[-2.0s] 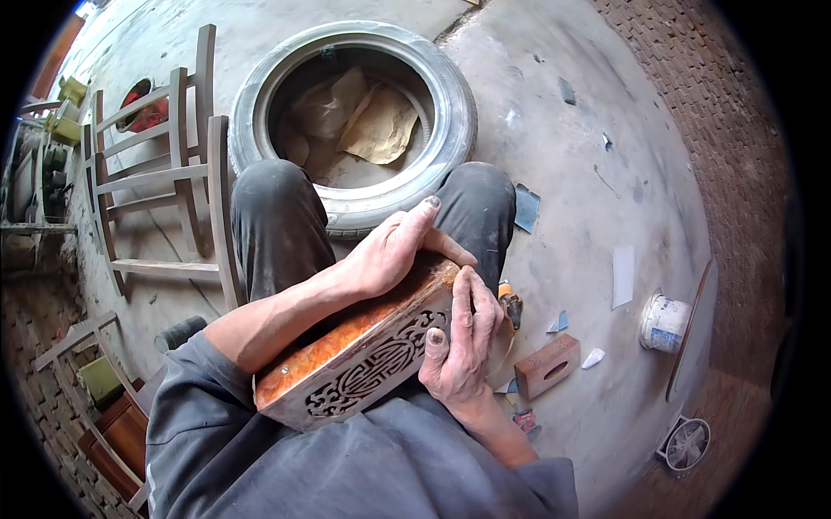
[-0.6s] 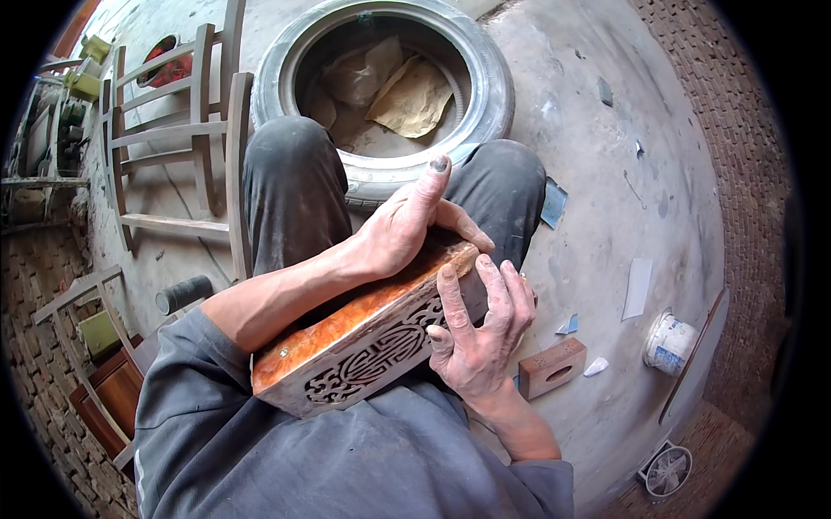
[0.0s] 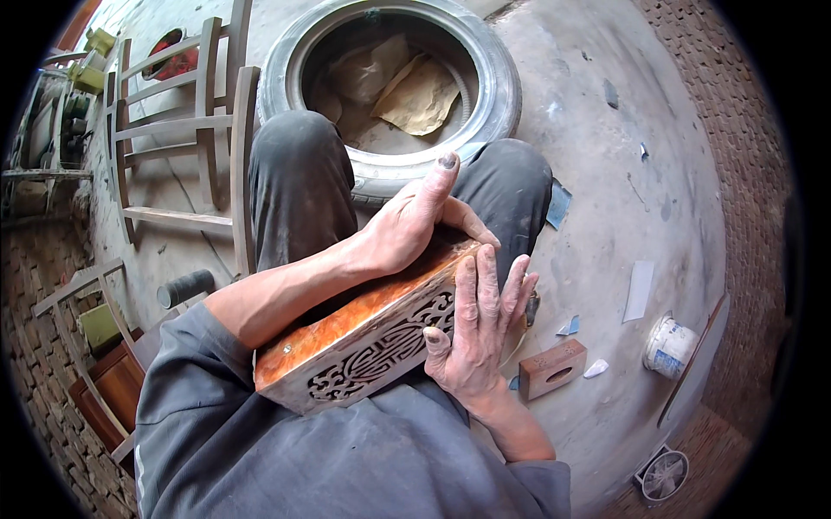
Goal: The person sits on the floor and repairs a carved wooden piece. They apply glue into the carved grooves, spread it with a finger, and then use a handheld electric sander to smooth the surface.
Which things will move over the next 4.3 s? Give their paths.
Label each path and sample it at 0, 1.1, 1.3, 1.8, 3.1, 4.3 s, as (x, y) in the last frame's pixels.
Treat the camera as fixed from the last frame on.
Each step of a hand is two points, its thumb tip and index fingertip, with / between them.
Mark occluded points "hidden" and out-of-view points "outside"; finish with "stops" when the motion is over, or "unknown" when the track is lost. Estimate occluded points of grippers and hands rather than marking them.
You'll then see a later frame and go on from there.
right hand: (425, 331)/(463, 261) (405, 354)/(441, 278) (415, 346)/(449, 271) (420, 346)/(447, 271) (458, 320)/(466, 243) (427, 357)/(444, 278)

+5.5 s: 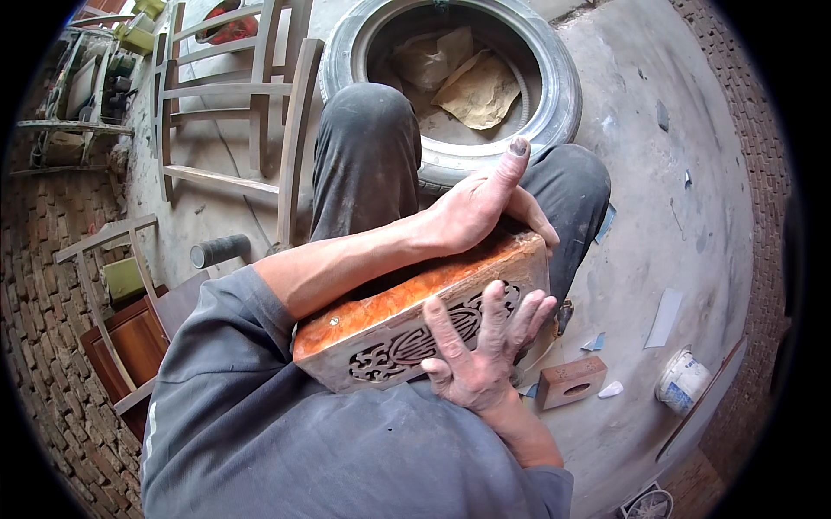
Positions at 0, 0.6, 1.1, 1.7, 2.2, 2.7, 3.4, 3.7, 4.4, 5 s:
carved wooden box: (415, 320) (408, 305) (420, 300) (432, 307) (429, 310) (429, 310) (427, 316) (427, 315) (413, 329) (413, 330)
small white glue bottle: hidden hidden (578, 259) (578, 259) hidden hidden (575, 251) (588, 317) (521, 344) (513, 356)
left hand: (519, 135)/(544, 241) (488, 113)/(530, 225) (452, 101)/(512, 212) (455, 111)/(496, 220) (478, 119)/(513, 238) (525, 171)/(525, 239) (509, 198)/(530, 236) (504, 161)/(538, 230) (492, 165)/(518, 254) (493, 165)/(520, 258)
right hand: (421, 365)/(427, 302) (469, 338)/(475, 274) (506, 298)/(529, 256) (568, 288)/(580, 281) (534, 265)/(545, 243) (535, 253)/(546, 242) (577, 257)/(585, 258) (581, 318)/(615, 303) (497, 314)/(530, 305) (493, 325)/(526, 316)

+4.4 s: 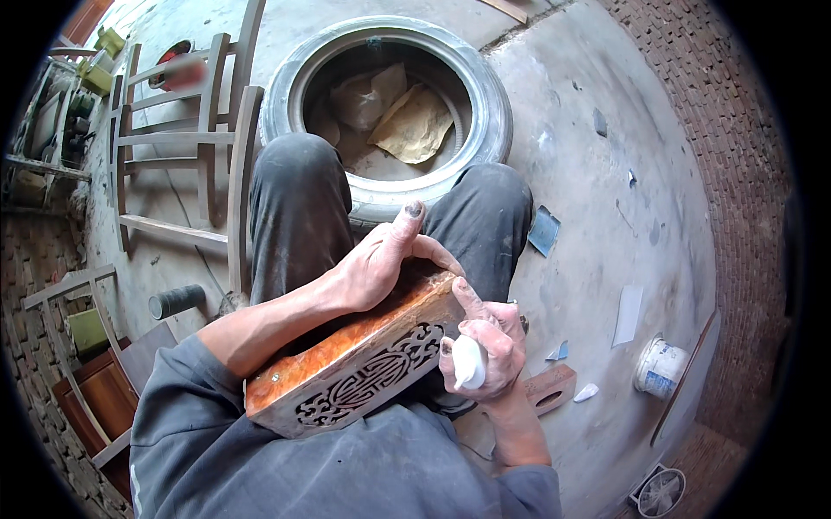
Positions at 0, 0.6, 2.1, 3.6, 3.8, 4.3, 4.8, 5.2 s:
right hand: (439, 337)/(467, 323) (436, 347)/(466, 334) (464, 358)/(485, 323) stops

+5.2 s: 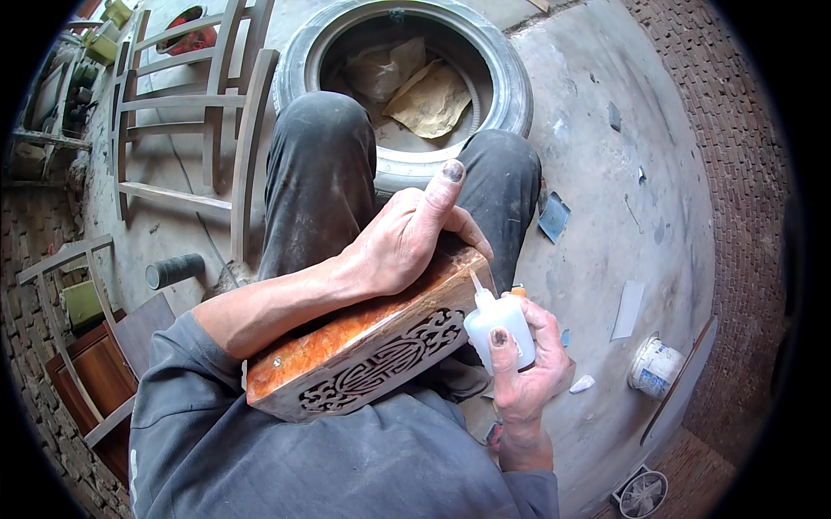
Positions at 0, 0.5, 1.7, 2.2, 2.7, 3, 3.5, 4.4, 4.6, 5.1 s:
small white glue bottle: (499, 331) (499, 329) (493, 333) (490, 335) (489, 337) (487, 337) (484, 339) (479, 342) stops
right hand: (492, 334)/(512, 300) (492, 333)/(512, 298) (483, 335)/(506, 300) (479, 340)/(503, 303) (477, 341)/(503, 303) (473, 341)/(499, 303) (471, 342)/(496, 304) (465, 347)/(491, 307) stops

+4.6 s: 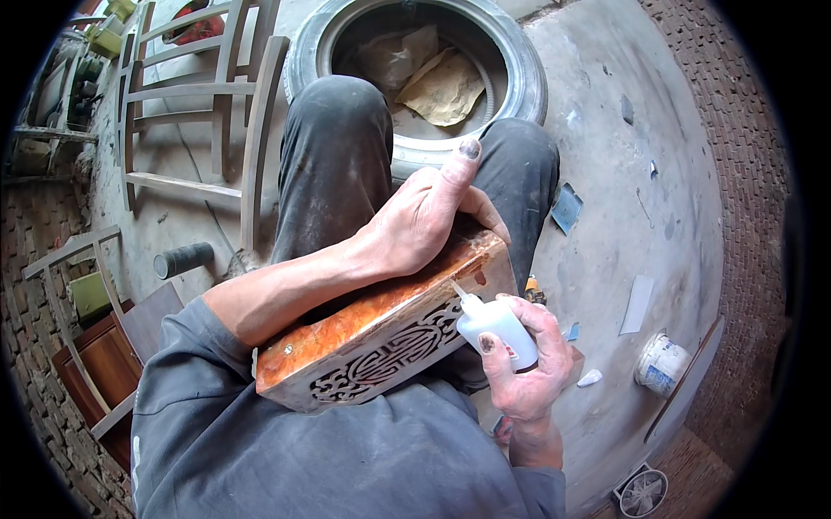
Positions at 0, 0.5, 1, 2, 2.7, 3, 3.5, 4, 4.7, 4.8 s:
carved wooden box: (382, 330) (380, 329) (381, 327) (377, 319) (381, 303) (381, 311) stops
small white glue bottle: (496, 333) (495, 333) (493, 334) (482, 332) (487, 365) (481, 354) (480, 361) (465, 350) stops
left hand: (469, 140)/(497, 241) (468, 134)/(498, 239) (467, 134)/(498, 236) (455, 117)/(488, 223) (431, 100)/(470, 205) (444, 109)/(478, 212) (451, 111)/(484, 214) (452, 116)/(484, 218) stops
right hand: (480, 339)/(508, 300) (480, 338)/(508, 297) (479, 338)/(506, 300) (467, 338)/(491, 299) (463, 362)/(509, 339) (443, 348)/(496, 329) (442, 336)/(484, 328) (440, 324)/(471, 312) (439, 326)/(470, 313) (437, 323)/(465, 308)

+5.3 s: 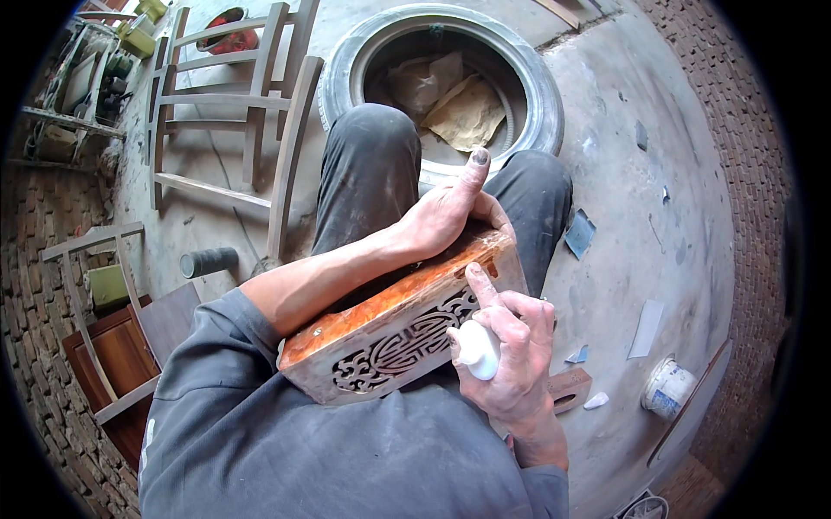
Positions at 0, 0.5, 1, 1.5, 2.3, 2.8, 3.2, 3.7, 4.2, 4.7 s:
left hand: (479, 151)/(499, 238) (473, 146)/(496, 237) (457, 144)/(483, 241) (477, 158)/(493, 246) stops
right hand: (454, 329)/(478, 315) (460, 357)/(494, 329) (450, 364)/(481, 325) (454, 355)/(485, 314) (460, 353)/(485, 314) (456, 355)/(483, 315) (457, 354)/(483, 315) (453, 355)/(481, 316) stops

